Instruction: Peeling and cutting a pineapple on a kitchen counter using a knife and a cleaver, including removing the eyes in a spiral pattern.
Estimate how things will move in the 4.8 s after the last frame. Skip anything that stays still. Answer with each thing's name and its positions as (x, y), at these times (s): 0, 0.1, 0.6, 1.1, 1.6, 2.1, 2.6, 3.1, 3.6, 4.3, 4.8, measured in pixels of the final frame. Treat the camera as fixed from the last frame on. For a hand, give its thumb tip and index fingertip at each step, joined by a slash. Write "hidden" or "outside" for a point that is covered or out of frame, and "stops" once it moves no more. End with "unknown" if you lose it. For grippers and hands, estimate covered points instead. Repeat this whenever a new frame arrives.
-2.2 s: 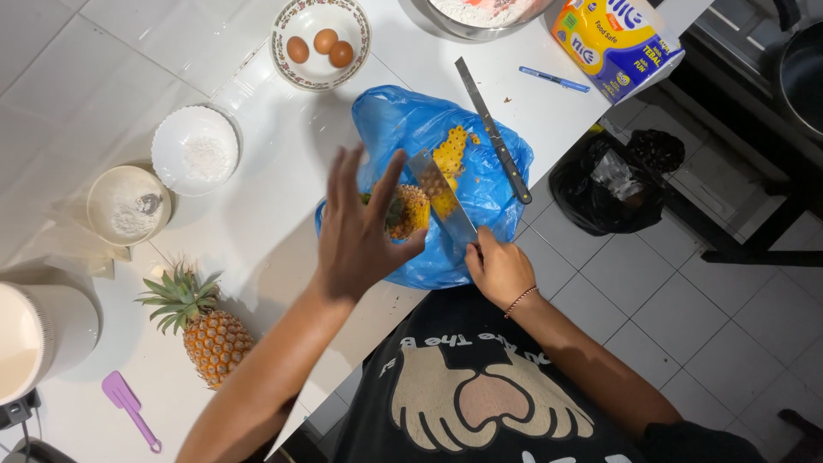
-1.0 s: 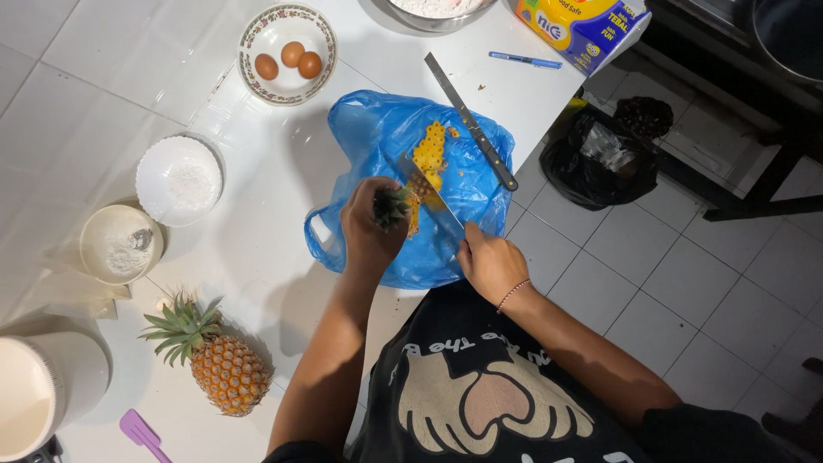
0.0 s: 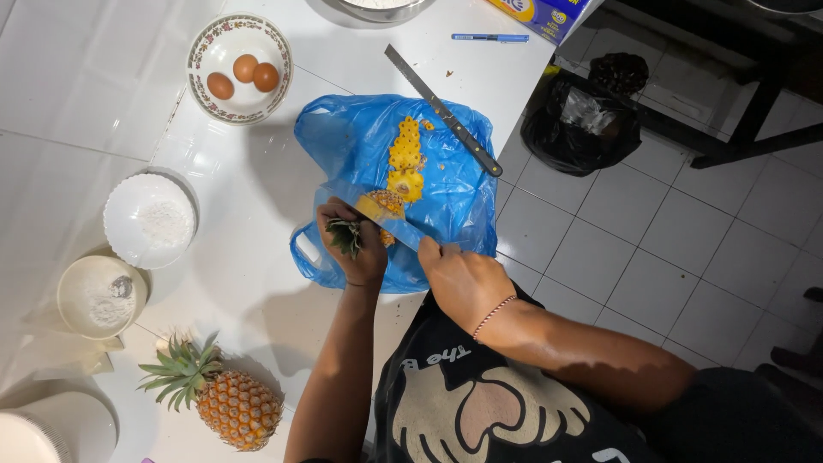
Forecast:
partly peeled pineapple: (368, 221) (367, 221) (365, 224) (364, 216) (381, 214) (380, 209) (382, 205) (382, 199) (379, 199) (364, 232) (367, 226)
steel cleaver: (378, 216) (362, 207) (356, 204) (350, 185) (373, 181) (395, 199) (409, 206) (404, 173) (409, 142) (427, 176) (407, 208)
left hand: (364, 223)/(344, 227) (366, 222)/(346, 228) (363, 222)/(349, 230) (366, 218)/(358, 230) (370, 212)/(367, 225) (374, 210)/(364, 220) (371, 200)/(368, 215) (375, 213)/(365, 219) (370, 214)/(350, 224) (318, 197)/(310, 184) (321, 186)/(307, 185)
right hand: (439, 259)/(440, 268) (430, 251)/(431, 261) (433, 238)/(432, 253) (428, 228)/(427, 235) (428, 226)/(428, 219) (442, 229)/(441, 226) (442, 225)/(444, 221) (439, 207)/(440, 202) (456, 192)/(461, 189) (471, 216)/(475, 215) (445, 242)/(456, 237)

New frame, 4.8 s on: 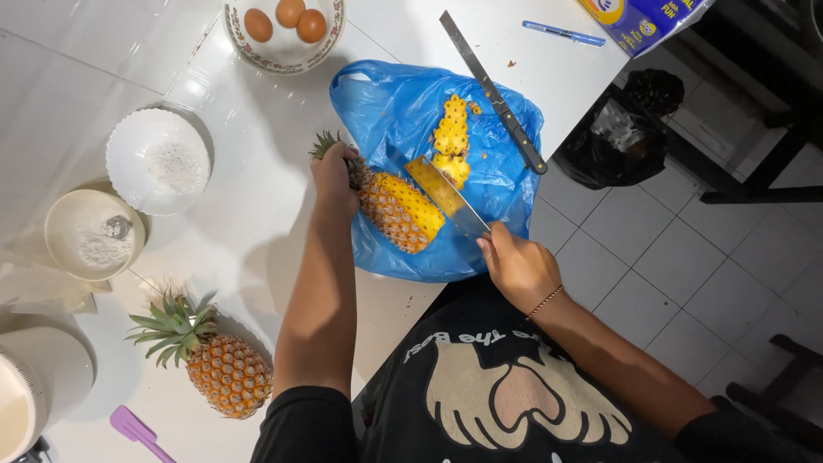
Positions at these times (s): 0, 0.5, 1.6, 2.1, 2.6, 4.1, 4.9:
partly peeled pineapple: (393, 207) (398, 204) (410, 209) (415, 204) (412, 205) (410, 207) (396, 213)
steel cleaver: (447, 199) (438, 192) (471, 172) (479, 184) (469, 185) (440, 166) (413, 127)
left hand: (354, 157)/(336, 152) (357, 147)/(334, 139) (366, 153)/(347, 142) (363, 145)/(340, 138) (360, 143)/(341, 139) (358, 144)/(343, 136) (347, 195)/(335, 200)
right hand: (482, 243)/(493, 239) (470, 238)/(479, 229) (486, 224)/(496, 214) (492, 230)/(499, 229) (489, 229)/(496, 227) (469, 212)/(476, 198) (481, 143)/(464, 141)

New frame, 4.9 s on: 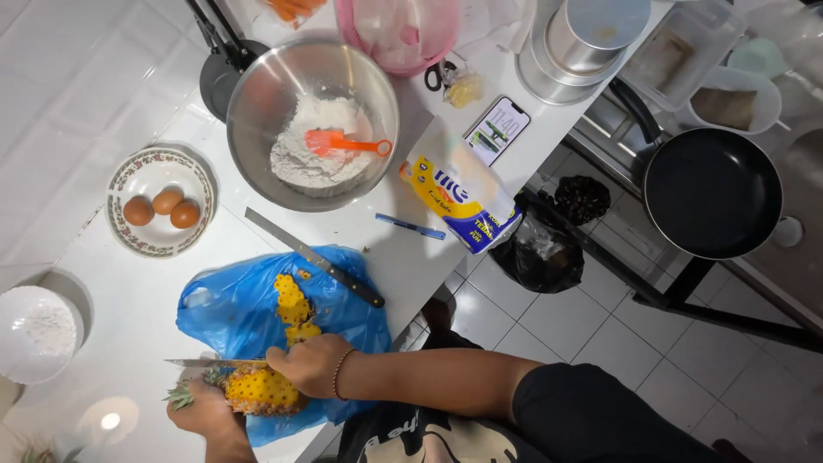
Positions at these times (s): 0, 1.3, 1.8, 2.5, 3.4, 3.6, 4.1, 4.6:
partly peeled pineapple: (253, 388) (273, 388) (277, 384) (274, 382) (186, 462) (193, 455) (216, 432) (232, 417)
steel cleaver: (221, 364) (255, 367) (276, 382) (281, 385) (311, 399) (313, 392) (266, 390) (239, 407)
left hand: (199, 380)/(190, 382) (196, 375)/(183, 379) (201, 371)/(187, 375) (204, 369)/(189, 372) (150, 461)/outside (183, 459)/outside (265, 442)/(184, 428) (186, 440)/(184, 419)
right hand: (291, 371)/(282, 363) (299, 394)/(300, 372) (324, 401)/(320, 384) (336, 395)/(316, 383) (352, 428)/(361, 420) (349, 428)/(359, 418) (309, 419)/(309, 406) (296, 435)/(285, 421)

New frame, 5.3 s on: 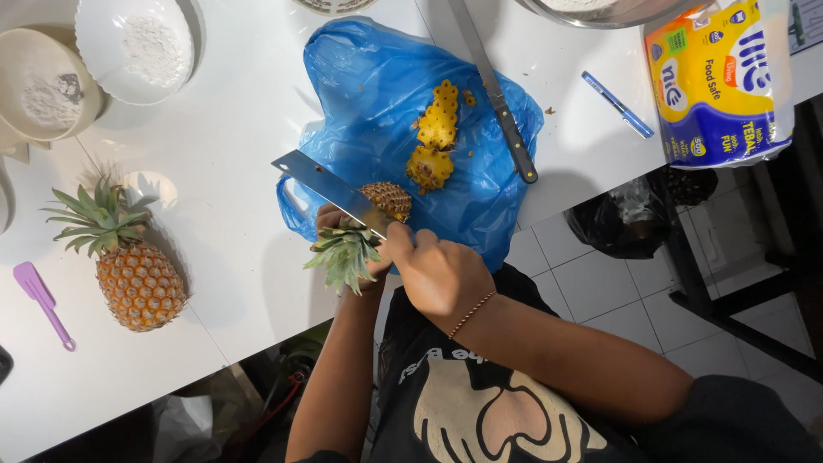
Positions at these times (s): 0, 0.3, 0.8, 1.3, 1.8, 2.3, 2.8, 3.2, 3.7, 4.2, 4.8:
steel cleaver: (334, 193) (328, 191) (386, 228) (380, 201) (358, 186) (358, 172) (374, 190) (394, 179) (399, 192) (366, 172) (378, 176)
left hand: (344, 202)/(352, 222) (345, 204)/(350, 224) (352, 199)/(353, 217) (351, 208)/(348, 226) (355, 204)/(349, 221) (362, 200)/(352, 217) (363, 207)/(351, 224) (360, 205)/(347, 221) (367, 208)/(351, 225) stops
right hand: (420, 241)/(410, 235) (417, 241)/(408, 235) (448, 256)/(440, 250) (441, 252)/(426, 221) (432, 241)/(420, 211) (428, 245)/(422, 206) (441, 244)/(427, 213) (438, 233)/(436, 206) (451, 240)/(442, 218) (434, 218)/(433, 194) (431, 221)/(422, 192)

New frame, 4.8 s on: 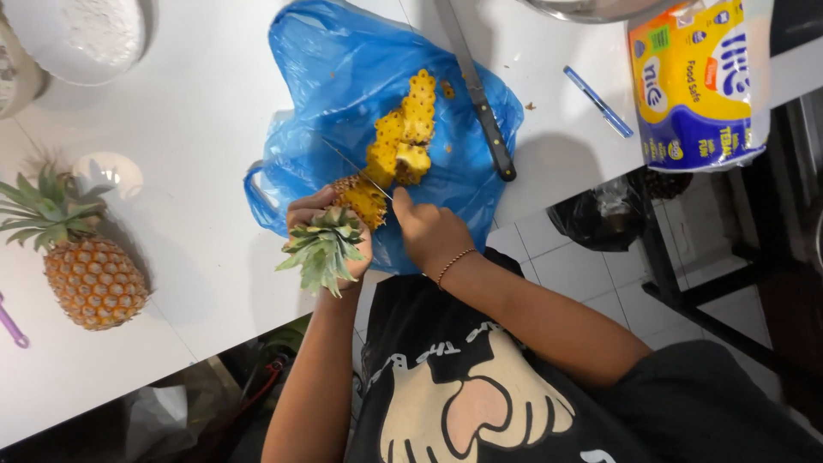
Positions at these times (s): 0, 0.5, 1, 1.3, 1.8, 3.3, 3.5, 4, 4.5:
partly peeled pineapple: (352, 211) (332, 224) (290, 240) (314, 235) (323, 232) (342, 224) (346, 220) (346, 213) (349, 211)
steel cleaver: (355, 167) (364, 156) (373, 151) (422, 113) (358, 215) (307, 197) (352, 224) (323, 180) (325, 166)
left hand: (344, 200)/(322, 216) (310, 223)/(287, 229) (249, 260)/(245, 248) (286, 250)/(264, 237) (314, 241)/(297, 234) (338, 228)/(319, 218) (344, 234)/(324, 225) (344, 232)/(321, 222) (345, 227)/(319, 217)
right hand: (410, 216)/(401, 185) (407, 201)/(412, 181) (413, 198)/(421, 204) (453, 177)/(464, 189) (410, 272)/(410, 261) (387, 256)/(380, 244) (408, 275)/(399, 263) (395, 243)/(387, 227) (406, 235)/(395, 217)

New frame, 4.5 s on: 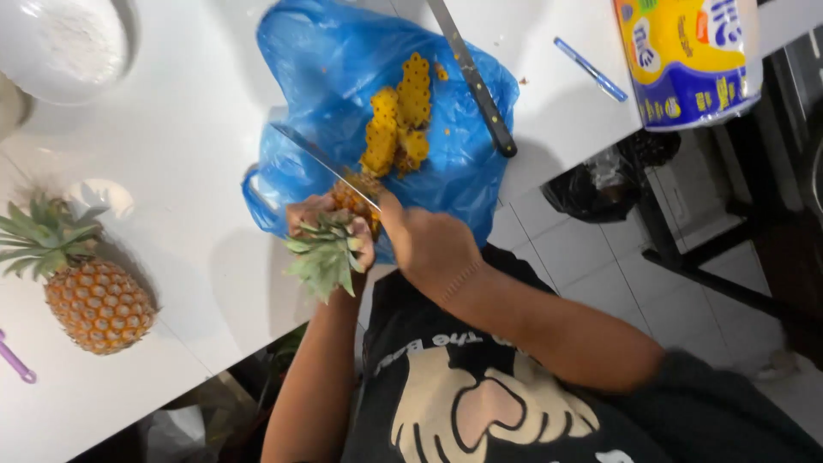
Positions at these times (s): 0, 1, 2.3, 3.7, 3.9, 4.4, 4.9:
partly peeled pineapple: (351, 212) (347, 216) (355, 228) (348, 215) (347, 217) (343, 212) (349, 217)
steel cleaver: (327, 166) (361, 201) (363, 191) (362, 190) (350, 180) (332, 153) (358, 183)
left hand: (349, 229)/(322, 221) (348, 230)/(316, 220) (348, 229)/(310, 220) (353, 212)/(296, 206) (338, 206)/(279, 202) (336, 200)/(275, 198) (343, 208)/(279, 207)
right hand: (414, 227)/(402, 209) (411, 266)/(413, 256) (418, 250)/(411, 234) (420, 248)/(408, 227) (417, 243)/(405, 223) (405, 222)/(400, 204) (416, 246)/(408, 223)

